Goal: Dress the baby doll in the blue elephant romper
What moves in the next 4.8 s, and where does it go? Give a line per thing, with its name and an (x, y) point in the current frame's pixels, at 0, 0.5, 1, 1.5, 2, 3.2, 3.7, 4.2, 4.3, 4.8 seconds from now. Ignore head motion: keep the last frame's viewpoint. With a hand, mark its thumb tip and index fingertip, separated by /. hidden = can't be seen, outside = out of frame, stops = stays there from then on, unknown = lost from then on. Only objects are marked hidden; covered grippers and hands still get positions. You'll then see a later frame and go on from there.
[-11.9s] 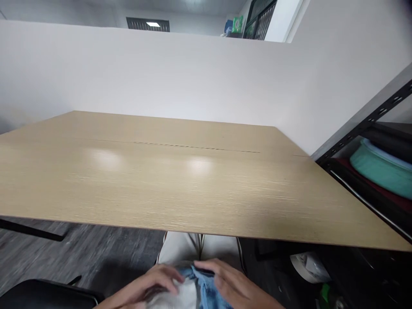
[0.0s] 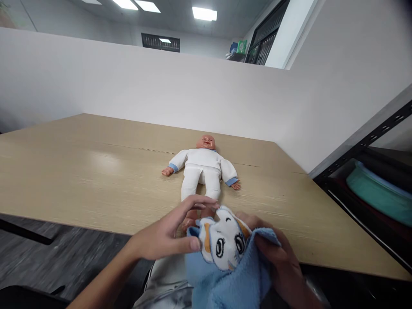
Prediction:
blue elephant romper: (229, 268) (215, 177) (211, 164) (211, 162) (211, 168) (208, 175) (209, 172) (214, 167) (214, 166) (213, 174)
left hand: (204, 251)/(213, 207) (212, 156)/(213, 145) (215, 142)/(220, 130) (215, 143)/(220, 128) (209, 158)/(211, 154) (203, 161)/(208, 159) (199, 166)/(197, 163) (190, 169)/(199, 162) (193, 169)/(200, 161) (202, 179)/(210, 171)
right hand: (251, 234)/(237, 231) (241, 138)/(229, 134) (226, 157)/(220, 147) (230, 160)/(224, 145) (225, 165)/(221, 144) (225, 190)/(208, 177) (227, 187)/(210, 180) (222, 169)/(207, 165) (227, 178)/(211, 173) (217, 181)/(209, 170)

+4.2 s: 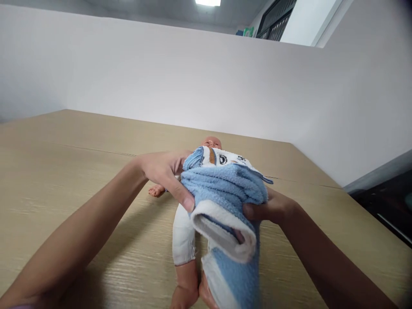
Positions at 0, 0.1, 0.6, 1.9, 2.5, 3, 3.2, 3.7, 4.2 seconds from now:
blue elephant romper: (227, 210) (227, 210) (227, 227) (207, 253) (195, 273) (196, 261) (199, 245) (207, 244) (209, 250)
left hand: (179, 227)/(198, 201) (185, 221)/(200, 197) (204, 255)/(220, 221) (184, 250)/(187, 228) (177, 271)/(178, 256) (171, 262)/(170, 230) (171, 240)/(176, 226) (173, 231)/(179, 202) (216, 218)/(213, 212)
right hand: (244, 214)/(213, 194) (257, 243)/(220, 216) (234, 242)/(217, 204) (209, 249)/(215, 250) (195, 268)/(193, 247) (202, 266)/(194, 236) (201, 254)/(201, 245) (223, 224)/(221, 215) (237, 228)/(218, 207)

